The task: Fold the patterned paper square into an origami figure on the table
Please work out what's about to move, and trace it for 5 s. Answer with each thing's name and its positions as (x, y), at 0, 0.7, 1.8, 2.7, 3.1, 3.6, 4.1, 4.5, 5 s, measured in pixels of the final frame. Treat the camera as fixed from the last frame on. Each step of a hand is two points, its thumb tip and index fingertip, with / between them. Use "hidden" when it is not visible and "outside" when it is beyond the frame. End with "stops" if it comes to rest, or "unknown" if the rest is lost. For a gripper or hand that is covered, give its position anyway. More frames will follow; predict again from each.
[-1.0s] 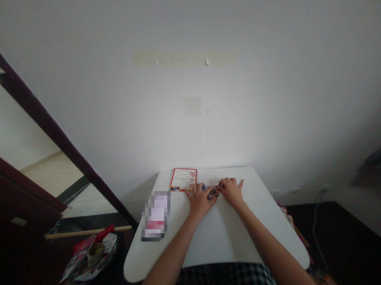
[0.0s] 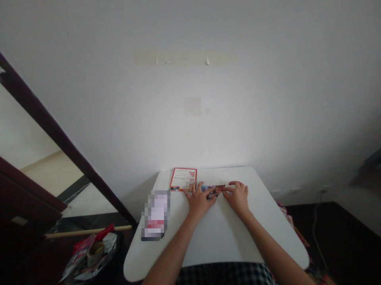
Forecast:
right hand: (225, 191)/(223, 190) (228, 187)/(227, 186) (225, 187)/(227, 187) (219, 193)/(226, 187) (218, 196)/(226, 186) (219, 195)/(226, 187) (219, 197)/(224, 187) (218, 196)/(224, 187) (225, 187)/(228, 185)

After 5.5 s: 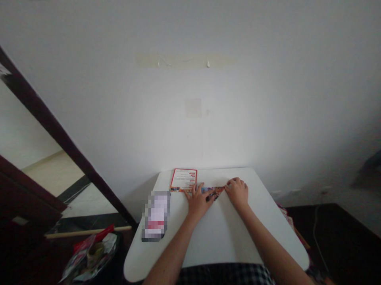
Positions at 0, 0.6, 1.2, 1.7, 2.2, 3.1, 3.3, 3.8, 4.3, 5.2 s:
left hand: (214, 197)/(214, 190) (214, 197)/(214, 190) (215, 197)/(214, 191) (214, 197)/(214, 190) (213, 197)/(213, 190) (213, 199)/(213, 193) (213, 198)/(213, 193) (210, 195)/(211, 193) (206, 194)/(205, 187) (210, 200)/(209, 198)
right hand: (227, 186)/(228, 185) (228, 185)/(228, 185) (224, 189)/(226, 185) (219, 195)/(225, 186) (217, 199)/(224, 187) (223, 198)/(219, 190) (222, 197)/(219, 191) (223, 194)/(220, 191) (225, 192)/(222, 192) (220, 197)/(217, 189)

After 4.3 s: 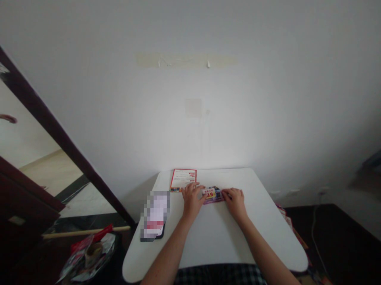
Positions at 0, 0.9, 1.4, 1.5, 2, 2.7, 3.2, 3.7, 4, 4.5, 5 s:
left hand: (205, 194)/(205, 187) (209, 200)/(208, 198) (209, 199)/(207, 194) (209, 199)/(206, 191) (206, 197)/(206, 193) (207, 198)/(206, 192) (210, 203)/(208, 195) (210, 201)/(208, 195) stops
right hand: (224, 192)/(221, 193) (219, 197)/(217, 190) (219, 198)/(215, 192) (216, 201)/(214, 195) (217, 200)/(214, 198) (221, 196)/(218, 192) (219, 193)/(219, 192) (217, 191)/(217, 191) stops

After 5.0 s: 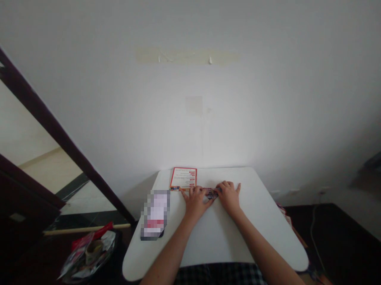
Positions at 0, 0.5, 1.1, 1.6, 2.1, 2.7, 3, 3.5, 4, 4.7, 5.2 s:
right hand: (217, 188)/(217, 189) (218, 188)/(218, 190) (217, 189)/(218, 188) (216, 189)/(217, 188) (217, 189)/(219, 188) (223, 195)/(220, 193) (223, 195)/(221, 193) (227, 190)/(225, 189) (226, 189)/(225, 190) (221, 192)/(224, 187) (220, 193)/(220, 189)

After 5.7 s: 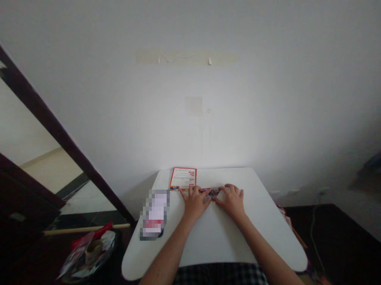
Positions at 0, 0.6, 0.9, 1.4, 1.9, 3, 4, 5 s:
right hand: (216, 198)/(220, 189) (217, 197)/(220, 189) (221, 194)/(221, 191) (216, 198)/(222, 192) (214, 201)/(221, 191) (223, 191)/(225, 188) (226, 188)/(227, 187) (215, 199)/(219, 188)

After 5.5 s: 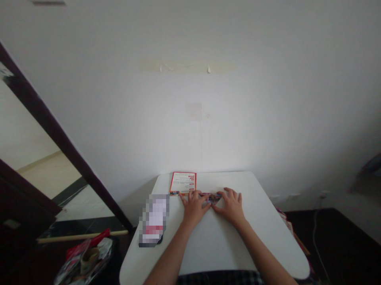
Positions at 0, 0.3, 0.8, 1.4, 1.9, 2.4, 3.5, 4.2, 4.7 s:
patterned origami paper: (212, 198) (212, 198) (211, 199) (218, 192) (215, 195) (214, 196) (215, 196) (212, 200) (212, 200)
left hand: (210, 204)/(210, 195) (210, 205)/(208, 194) (209, 204)/(206, 193) (207, 201)/(203, 187) (212, 204)/(214, 197) (214, 204)/(214, 197) (213, 203)/(212, 195) (206, 201)/(208, 195) (205, 202)/(209, 198)
right hand: (215, 206)/(218, 193) (214, 206)/(218, 193) (218, 201)/(217, 192) (222, 196)/(224, 197) (217, 202)/(218, 201) (218, 201)/(218, 201) (219, 198)/(219, 192) (222, 198)/(218, 195) (222, 201)/(216, 198)

